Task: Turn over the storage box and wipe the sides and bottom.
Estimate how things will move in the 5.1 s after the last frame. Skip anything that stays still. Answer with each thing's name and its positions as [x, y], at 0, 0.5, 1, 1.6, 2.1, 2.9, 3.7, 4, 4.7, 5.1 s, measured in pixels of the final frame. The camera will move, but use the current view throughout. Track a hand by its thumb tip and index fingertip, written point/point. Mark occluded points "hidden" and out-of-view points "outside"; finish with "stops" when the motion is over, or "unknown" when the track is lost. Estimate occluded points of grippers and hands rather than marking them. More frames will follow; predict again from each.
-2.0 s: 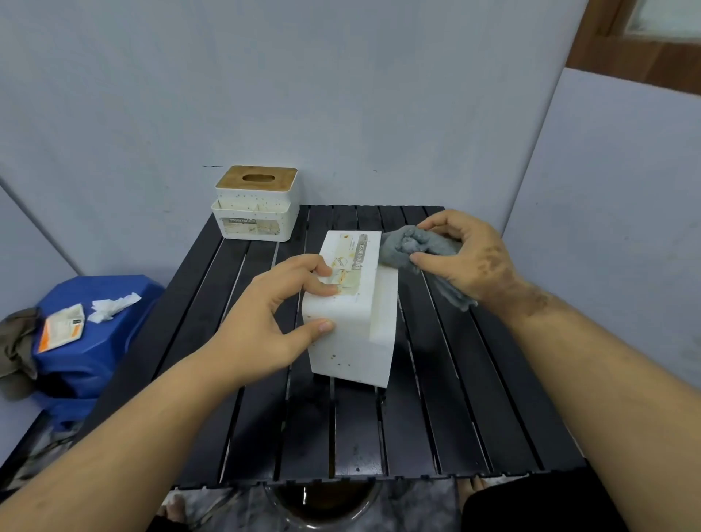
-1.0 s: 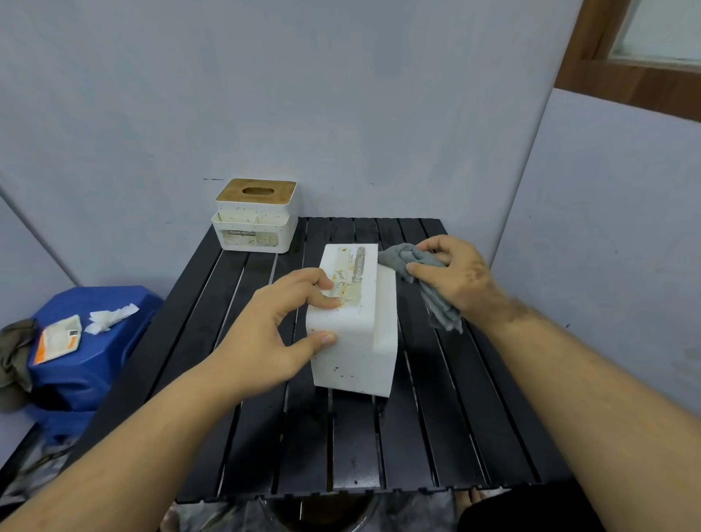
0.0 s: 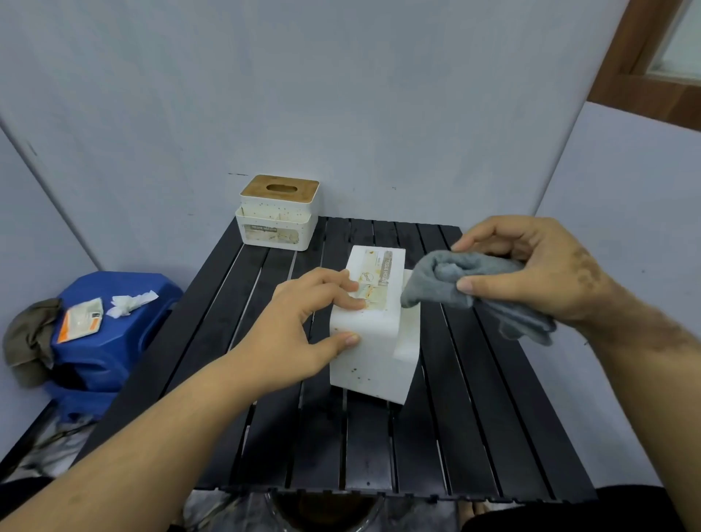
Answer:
grey cleaning cloth: [469, 285] [405, 279] [417, 269] [394, 276] [399, 279] [410, 269] [408, 270] [407, 270] [401, 292] [411, 296]
left hand: [355, 336]/[360, 303] [353, 337]/[360, 305] [355, 335]/[360, 304] [355, 336]/[359, 306] [355, 337]/[359, 304] [342, 336]/[340, 297] [399, 364]/[333, 310] [403, 358]/[338, 315] [399, 350]/[340, 310] [400, 351]/[340, 310]
right hand: [459, 287]/[456, 258] [382, 280]/[382, 250] [390, 264]/[385, 234] [378, 281]/[363, 234] [380, 280]/[364, 246] [389, 262]/[381, 232] [387, 262]/[381, 231] [388, 261]/[381, 231] [380, 292]/[363, 261] [392, 301]/[373, 268]

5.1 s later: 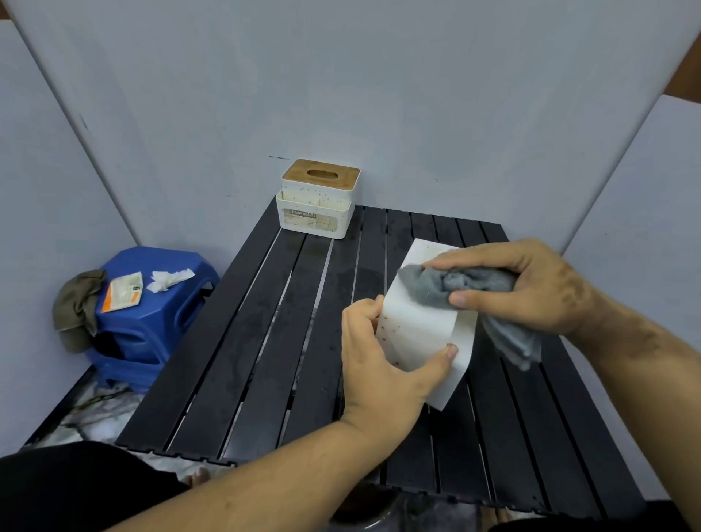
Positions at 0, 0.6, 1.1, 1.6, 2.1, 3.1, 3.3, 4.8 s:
grey cleaning cloth: [473, 294] [479, 278] [464, 269] [440, 254] [445, 295] [500, 278] [496, 276] [488, 311]
right hand: [452, 298]/[433, 262] [455, 271]/[442, 243] [446, 261]/[433, 234] [426, 254]/[413, 230] [425, 296]/[401, 268] [481, 272]/[470, 238] [474, 265]/[460, 233] [468, 302]/[452, 266]

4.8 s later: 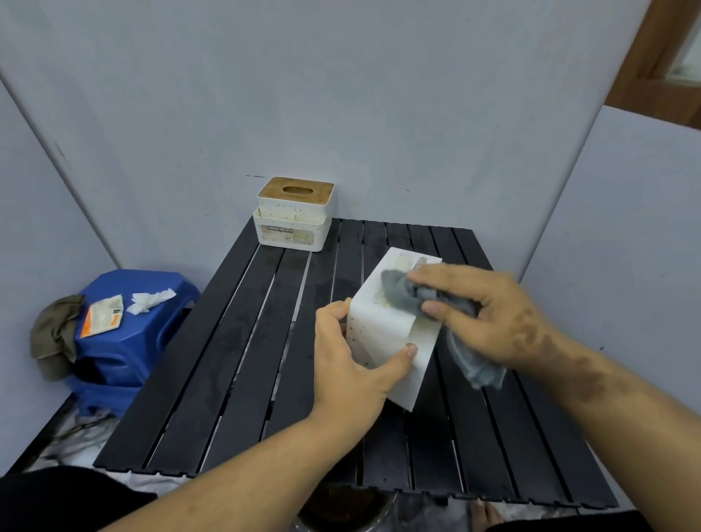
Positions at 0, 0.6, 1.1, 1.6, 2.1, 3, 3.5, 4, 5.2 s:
white plastic storage box: [395, 325] [398, 324] [406, 332] [407, 339] [409, 336] [385, 334] [382, 336] [385, 335] [378, 339]
grey cleaning cloth: [445, 312] [451, 272] [520, 337] [534, 349] [516, 338] [467, 297] [424, 331] [447, 316] [402, 288]
left hand: [416, 352]/[363, 310] [415, 351]/[361, 309] [392, 396]/[390, 283] [360, 295]/[428, 321] [359, 315]/[423, 285] [327, 360]/[327, 299] [339, 358]/[331, 295] [342, 358]/[336, 296] [347, 364]/[333, 301]
right hand: [427, 304]/[410, 271] [431, 251]/[422, 235] [490, 316]/[476, 291] [497, 332]/[482, 301] [485, 319]/[471, 288] [447, 272]/[436, 245] [410, 341]/[382, 305] [422, 324]/[395, 293] [391, 271]/[377, 264]

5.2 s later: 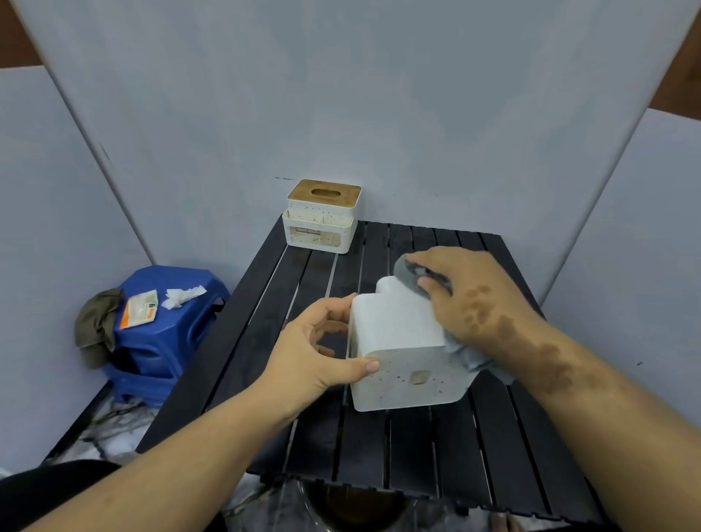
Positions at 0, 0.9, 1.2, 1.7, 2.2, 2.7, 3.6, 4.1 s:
white plastic storage box: [410, 344] [416, 341] [417, 342] [412, 343] [419, 342] [420, 342] [421, 347] [432, 334]
grey cleaning cloth: [434, 294] [502, 333] [484, 331] [416, 298] [397, 333] [520, 343] [574, 352] [582, 320]
left hand: [379, 368]/[365, 304] [378, 366]/[359, 305] [378, 366]/[362, 304] [379, 364]/[362, 301] [380, 364]/[362, 306] [377, 363]/[357, 302] [476, 353]/[448, 290] [413, 330]/[405, 247]
right hand: [423, 277]/[409, 270] [488, 323]/[463, 291] [460, 313]/[436, 289] [412, 286]/[392, 281] [392, 333]/[366, 311] [501, 335]/[485, 297] [532, 336]/[514, 312] [548, 297]/[539, 268]

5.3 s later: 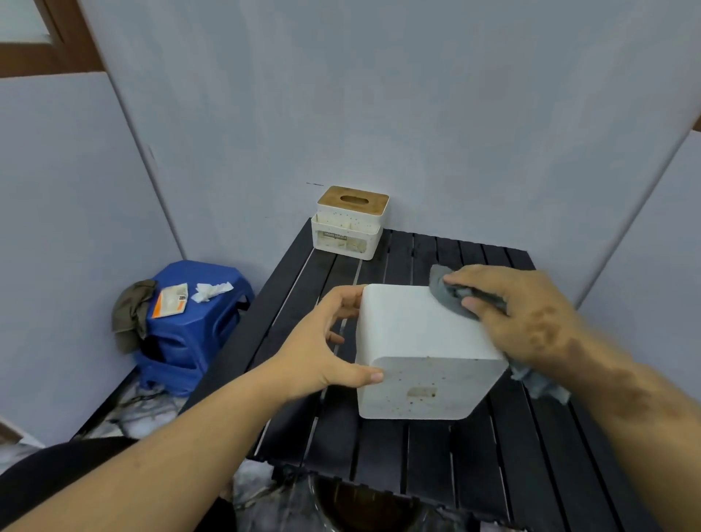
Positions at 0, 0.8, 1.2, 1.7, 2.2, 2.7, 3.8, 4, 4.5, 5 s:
white plastic storage box: [424, 351] [427, 354] [425, 358] [429, 359] [432, 357] [433, 356] [435, 359] [437, 358] stops
grey cleaning cloth: [475, 305] [452, 300] [419, 310] [448, 357] [418, 368] [407, 347] [386, 306] [458, 293] [485, 316] [512, 346]
left hand: [383, 374]/[371, 295] [393, 383]/[375, 297] [395, 385]/[376, 302] [395, 386]/[378, 301] [389, 386]/[378, 300] [397, 383]/[382, 298] [403, 384]/[384, 305] [404, 384]/[381, 299] stops
right hand: [465, 300]/[442, 277] [452, 291]/[426, 277] [424, 311]/[393, 295] [458, 363]/[421, 347] [422, 369]/[386, 353] [420, 352]/[384, 337] [394, 310]/[368, 290] [457, 287]/[434, 268] [477, 308]/[452, 285] [497, 346]/[467, 323]

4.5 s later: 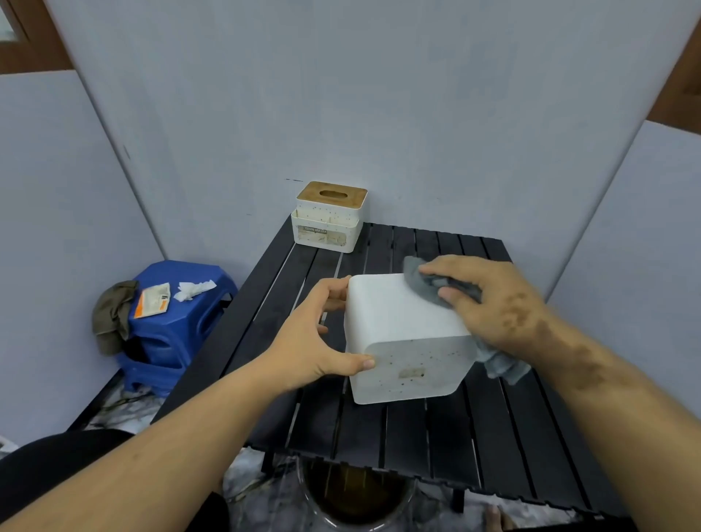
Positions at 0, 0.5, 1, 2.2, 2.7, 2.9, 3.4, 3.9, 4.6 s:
white plastic storage box: [409, 338] [411, 339] [410, 338] [424, 341] [422, 335] [428, 319] [383, 329] [383, 327] [378, 334]
grey cleaning cloth: [451, 296] [474, 322] [420, 334] [567, 299] [572, 316] [553, 314] [416, 306] [447, 316] [353, 279]
left hand: [379, 362]/[357, 284] [378, 362]/[360, 284] [375, 362]/[358, 285] [477, 350]/[450, 266] [475, 333]/[458, 256] [417, 318]/[411, 235] [342, 340]/[337, 265] [345, 346]/[342, 268] [345, 351]/[340, 271]
right hand: [444, 290]/[420, 269] [463, 324]/[433, 303] [421, 339]/[389, 320] [533, 278]/[521, 256] [534, 297]/[517, 275] [521, 294]/[505, 269] [416, 310]/[397, 284] [448, 318]/[416, 294] [350, 300]/[344, 265]

